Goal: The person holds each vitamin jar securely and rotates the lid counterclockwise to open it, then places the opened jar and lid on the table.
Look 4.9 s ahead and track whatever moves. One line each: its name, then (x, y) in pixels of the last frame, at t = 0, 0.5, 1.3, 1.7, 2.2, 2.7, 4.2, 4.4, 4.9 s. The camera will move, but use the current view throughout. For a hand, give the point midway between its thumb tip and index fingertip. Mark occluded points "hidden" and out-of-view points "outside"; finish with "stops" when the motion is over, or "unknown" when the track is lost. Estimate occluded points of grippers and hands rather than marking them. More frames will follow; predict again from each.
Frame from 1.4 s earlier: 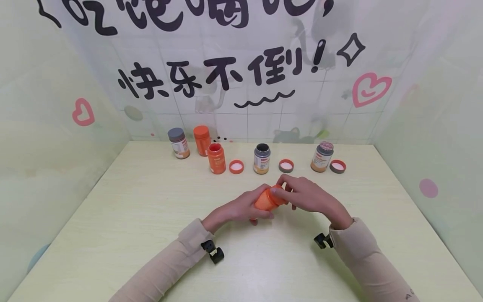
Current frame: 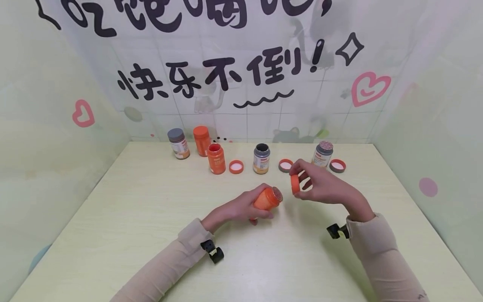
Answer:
orange vitamin jar: (266, 200) (268, 198) (310, 185) (329, 178) (329, 179) stops
orange jar lid: (295, 185) (315, 173) (358, 159) (365, 155) (370, 152) (367, 158) (345, 183) stops
left hand: (268, 205) (270, 203) (307, 181) (327, 173) (326, 175) (325, 176) (259, 180) (241, 177) (208, 173)
right hand: (286, 186) (305, 174) (346, 157) (354, 153) (360, 147) (352, 156) (334, 182) stops

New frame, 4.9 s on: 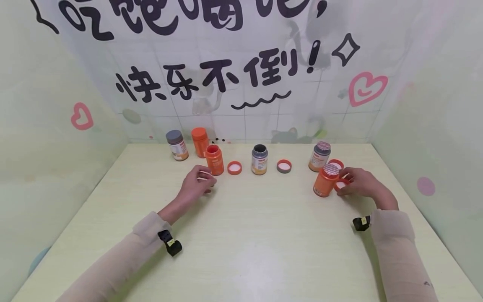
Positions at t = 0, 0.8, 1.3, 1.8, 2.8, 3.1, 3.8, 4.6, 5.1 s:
white-labeled vitamin jar with gray lid: (177, 145) (177, 145) (177, 145) (177, 144) (177, 150) (186, 160) (238, 181) (265, 192) (264, 193)
left hand: (206, 174) (166, 150) (168, 140) (172, 140) (173, 144) (184, 156) (240, 179) (268, 194) (266, 195)
right hand: (330, 184) (332, 184) (341, 185) (327, 194) (309, 195) (308, 194) (306, 193) (295, 192) (286, 188)

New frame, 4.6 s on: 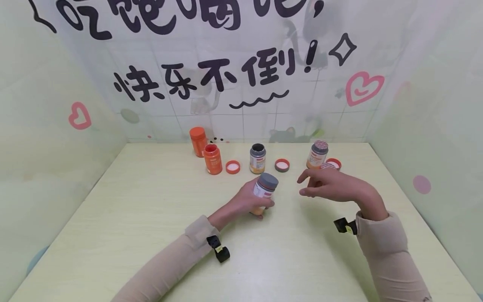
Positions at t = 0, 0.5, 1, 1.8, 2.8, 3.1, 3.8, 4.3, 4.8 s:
left hand: (266, 193) (264, 194) (264, 196) (265, 202) stops
right hand: (293, 190) (283, 187) (272, 182) (268, 194) (264, 196) unknown

